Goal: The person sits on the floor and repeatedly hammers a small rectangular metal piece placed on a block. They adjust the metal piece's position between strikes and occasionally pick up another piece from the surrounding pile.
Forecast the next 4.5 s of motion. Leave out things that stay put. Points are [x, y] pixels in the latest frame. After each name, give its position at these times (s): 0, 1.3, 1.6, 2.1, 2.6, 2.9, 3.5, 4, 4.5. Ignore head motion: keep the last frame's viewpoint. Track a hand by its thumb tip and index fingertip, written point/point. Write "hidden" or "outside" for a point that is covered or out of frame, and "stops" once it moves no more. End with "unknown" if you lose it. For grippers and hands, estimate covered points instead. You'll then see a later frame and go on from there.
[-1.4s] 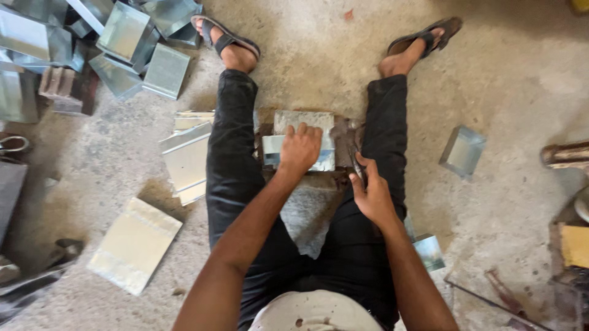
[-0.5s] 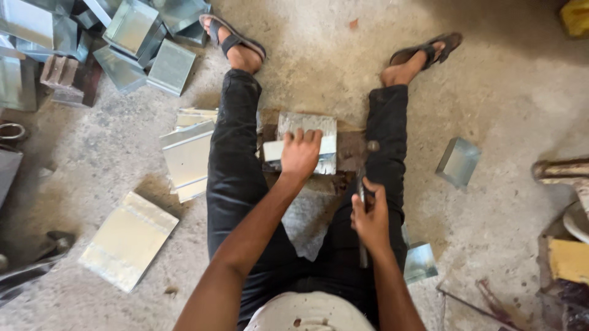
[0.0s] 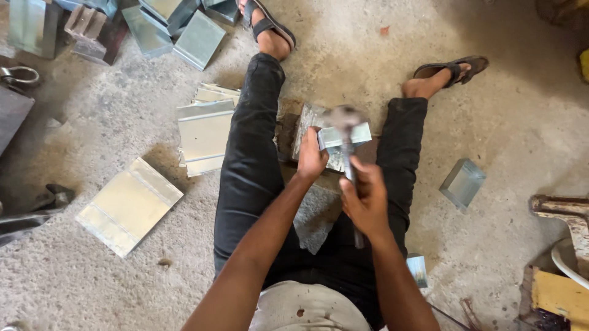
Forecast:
ball-peen hammer: [348, 156] [397, 167] [369, 164] [367, 181] [433, 179] [405, 176] [379, 179] [360, 183] [362, 183]
folded sheet-metal box: [343, 143] [311, 143] [311, 146] [305, 135] [341, 131] [346, 131] [314, 116] [324, 132] [323, 137]
left hand: [322, 149]/[319, 131] [295, 129]/[300, 109] [295, 132]/[302, 113] [331, 142]/[323, 128] [314, 131]/[318, 124] [317, 131]/[320, 125] [329, 135]/[333, 125] [273, 85]/[275, 86] [306, 133]/[305, 117]
right hand: [342, 181]/[350, 160] [380, 190]/[397, 174] [353, 180]/[365, 168] [355, 189]/[366, 178] [406, 211]/[432, 201] [386, 196]/[397, 188] [368, 197]/[380, 183] [350, 191]/[358, 181] [349, 190]/[360, 180]

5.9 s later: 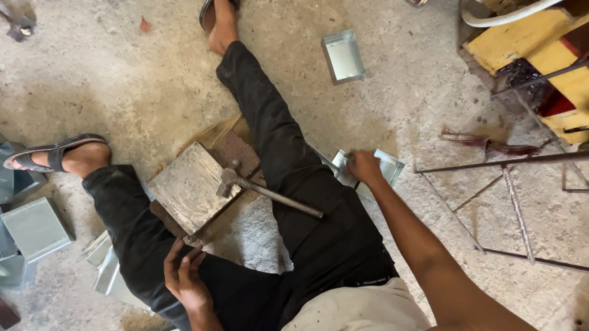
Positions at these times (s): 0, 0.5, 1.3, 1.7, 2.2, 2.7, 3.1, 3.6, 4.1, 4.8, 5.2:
ball-peen hammer: [260, 190] [260, 190] [260, 190] [260, 190] [259, 169] [255, 169] [213, 182] [237, 176] [202, 174] [221, 164] [250, 184]
folded sheet-metal box: [343, 167] [328, 169] [328, 149] [350, 127] [235, 186] [207, 179] [211, 178] [191, 177] [189, 178] [198, 175] [183, 165]
left hand: [185, 259]/[179, 244] [187, 260]/[185, 249] [193, 259]/[191, 246] [201, 247]/[199, 235] [212, 192]/[199, 180] [189, 166]/[187, 143] [194, 165]/[194, 141] [184, 163]/[179, 154] [184, 162]/[182, 158] [190, 156]/[188, 151] [211, 165]/[196, 163]
right hand: [348, 165]/[348, 157] [327, 104]/[339, 78] [339, 137]/[344, 138] [365, 118]/[370, 122] [246, 149]/[250, 135] [259, 174]/[255, 149] [226, 182]/[212, 157] [247, 181]/[244, 150] [222, 172]/[203, 146] [237, 167]/[227, 142] [257, 186]/[250, 164]

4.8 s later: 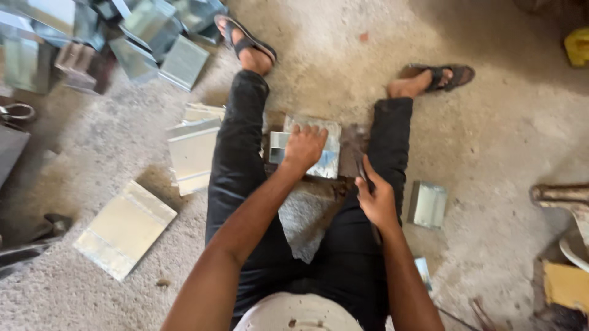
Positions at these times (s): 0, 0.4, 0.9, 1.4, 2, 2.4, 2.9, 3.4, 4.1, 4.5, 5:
ball-peen hammer: [362, 167] [348, 195] [393, 175] [345, 231] [320, 192] [347, 184] [338, 193] [341, 178] [368, 160] [355, 184] [422, 164]
folded sheet-metal box: [302, 153] [300, 136] [300, 150] [316, 148] [337, 142] [336, 141] [288, 134] [303, 140] [303, 166] [304, 161] [300, 152]
left hand: [319, 138]/[320, 134] [322, 156]/[313, 145] [327, 129]/[312, 135] [312, 128]/[310, 143] [310, 144]/[309, 137] [307, 143]/[308, 138] [307, 149]/[305, 143] [307, 162]/[323, 150] [308, 151]/[321, 143] [312, 144]/[327, 135] [316, 145]/[316, 143]
right hand: [356, 178]/[364, 157] [341, 201]/[351, 182] [374, 204]/[396, 180] [339, 245]/[348, 219] [337, 211]/[340, 185] [360, 210]/[367, 195] [336, 204]/[346, 186] [335, 193]/[346, 175] [356, 186]/[368, 165] [346, 189]/[356, 172] [396, 198]/[421, 179]

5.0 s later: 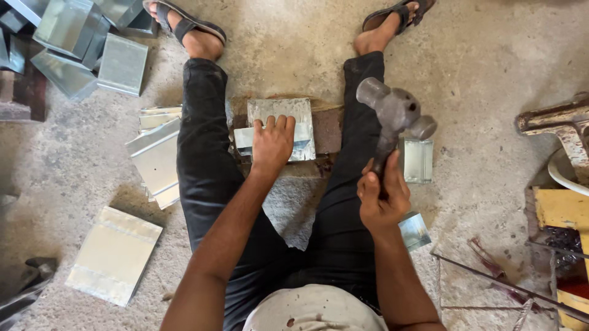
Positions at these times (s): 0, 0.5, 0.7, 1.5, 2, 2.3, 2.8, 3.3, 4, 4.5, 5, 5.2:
ball-peen hammer: [387, 143] [339, 141] [340, 149] [278, 161] [341, 137] [336, 149] [322, 173] [325, 150] [357, 153] [328, 153] [334, 172] [383, 187]
folded sheet-metal box: [271, 140] [273, 138] [271, 138] [295, 131] [281, 136] [278, 136] [258, 116] [265, 116] [268, 136] [266, 138] [296, 124] [304, 117]
left hand: [287, 128]/[286, 127] [287, 127]/[286, 126] [285, 126]/[285, 124] [276, 146]/[265, 126] [258, 142]/[255, 129] [254, 134]/[251, 113] [277, 137]/[278, 116] [288, 139]/[274, 136] [284, 107]/[269, 125] [284, 110]/[271, 126] [266, 122]/[272, 132] [272, 121]/[274, 132]
right hand: [373, 176]/[395, 152] [336, 161]/[346, 135] [335, 164]/[343, 138] [291, 182]/[298, 151] [346, 174]/[358, 146] [338, 167]/[345, 141] [321, 184]/[327, 162] [323, 174]/[332, 149] [350, 185]/[368, 159] [327, 176]/[331, 150] [340, 209]/[353, 170] [365, 224]/[409, 204]

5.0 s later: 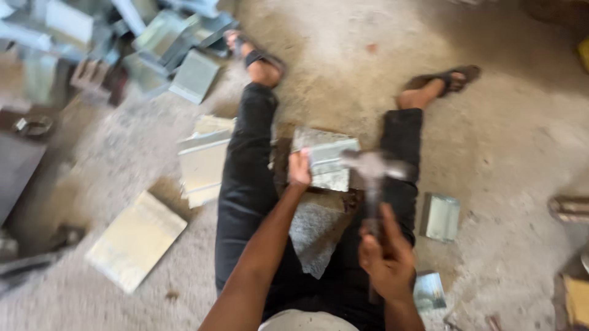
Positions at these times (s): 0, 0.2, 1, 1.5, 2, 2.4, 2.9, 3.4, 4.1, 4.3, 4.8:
ball-peen hammer: [373, 202] [417, 220] [365, 196] [357, 198] [352, 198] [360, 199] [374, 208] stops
folded sheet-metal box: [331, 156] [339, 152] [330, 152] [312, 161] [263, 101] hidden hidden hidden hidden hidden hidden
left hand: [305, 148]/[307, 159] [310, 149]/[308, 160] [324, 157]/[313, 159] [303, 144]/[293, 134] [255, 113]/[242, 105] [269, 136]/[258, 119] [284, 187]/[286, 178] [276, 191]/[278, 184] [285, 201]/[287, 196] [279, 201]/[282, 198] [278, 203]/[281, 201]
right hand: [368, 239]/[386, 206] [395, 256]/[441, 244] [365, 219]/[377, 194] [350, 208]/[359, 191] [343, 204]/[350, 186] [356, 206]/[354, 191] [413, 226]/[421, 221] [357, 227]/[361, 215] [348, 229]/[351, 212] [350, 245]/[352, 226] [391, 233]/[389, 228]

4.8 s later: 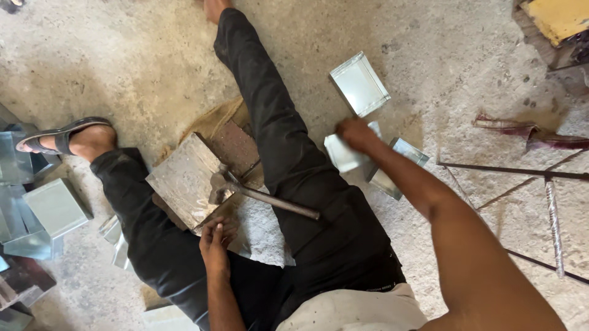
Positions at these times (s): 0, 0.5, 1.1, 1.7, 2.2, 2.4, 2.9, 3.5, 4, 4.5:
ball-peen hammer: [258, 195] [258, 195] [258, 195] [232, 180] [249, 174] [242, 176] [197, 191] [209, 192] [175, 201] [188, 201]
folded sheet-metal box: [401, 165] [401, 165] [411, 122] [225, 197] [209, 172] [209, 175] [208, 181] [179, 187] [186, 191] [177, 191]
folded sheet-metal box: [351, 149] [352, 130] [349, 126] stops
left hand: [220, 226]/[222, 220] [265, 219]/[262, 208] [256, 200]/[255, 190] [213, 195]/[201, 186] [195, 155]/[180, 141] [200, 154]/[190, 135] [212, 153]/[210, 132] [191, 157]/[190, 154] [191, 153]/[190, 153] [187, 159]/[185, 157]
right hand: [342, 134]/[337, 132] [374, 135]/[385, 108] [433, 129]/[429, 130] [248, 165]/[248, 142] [260, 165]/[258, 139] [258, 166]/[253, 136] [225, 171]/[217, 142] [243, 173]/[237, 140] [216, 168]/[202, 136] [228, 178]/[222, 142]

